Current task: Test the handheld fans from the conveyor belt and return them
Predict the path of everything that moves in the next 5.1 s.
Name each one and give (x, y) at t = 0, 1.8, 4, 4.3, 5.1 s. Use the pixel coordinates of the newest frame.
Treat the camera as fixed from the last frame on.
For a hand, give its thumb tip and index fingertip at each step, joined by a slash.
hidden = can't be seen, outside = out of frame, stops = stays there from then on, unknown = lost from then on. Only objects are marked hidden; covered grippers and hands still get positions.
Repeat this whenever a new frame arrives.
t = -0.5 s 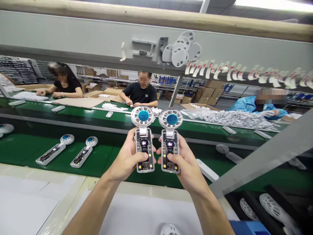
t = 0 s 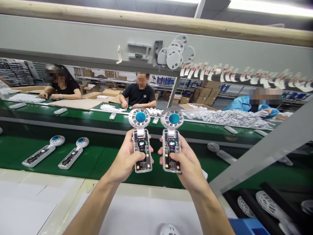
white handheld fan with blue hub: (141, 142) (132, 149) hidden (23, 142) (23, 142)
white handheld fan with blue hub: (172, 142) (198, 150) hidden (80, 155) (80, 155)
white handheld fan with blue hub: (204, 174) (204, 174) hidden (196, 140) (147, 140)
white handheld fan with blue hub: (223, 154) hidden (183, 134) (195, 134) (176, 141)
left hand: (149, 153)/(143, 133) (140, 147)/(134, 142) unknown
right hand: (169, 152)/(167, 132) (180, 142)/(181, 141) (177, 135)/(175, 139) (180, 140)/(184, 136) (170, 153)/(175, 129)

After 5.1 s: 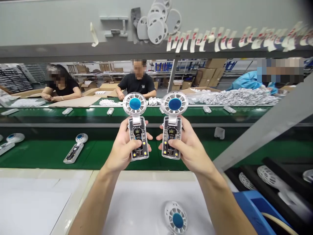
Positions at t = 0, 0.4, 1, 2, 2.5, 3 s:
white handheld fan with blue hub: (137, 127) (141, 128) (140, 128) (141, 129) (110, 136) (136, 139)
left hand: (146, 139)/(138, 119) (148, 142)/(141, 120) (150, 145)/(141, 120) (149, 141)/(141, 121) (123, 126)/(118, 130) (145, 138)/(141, 135)

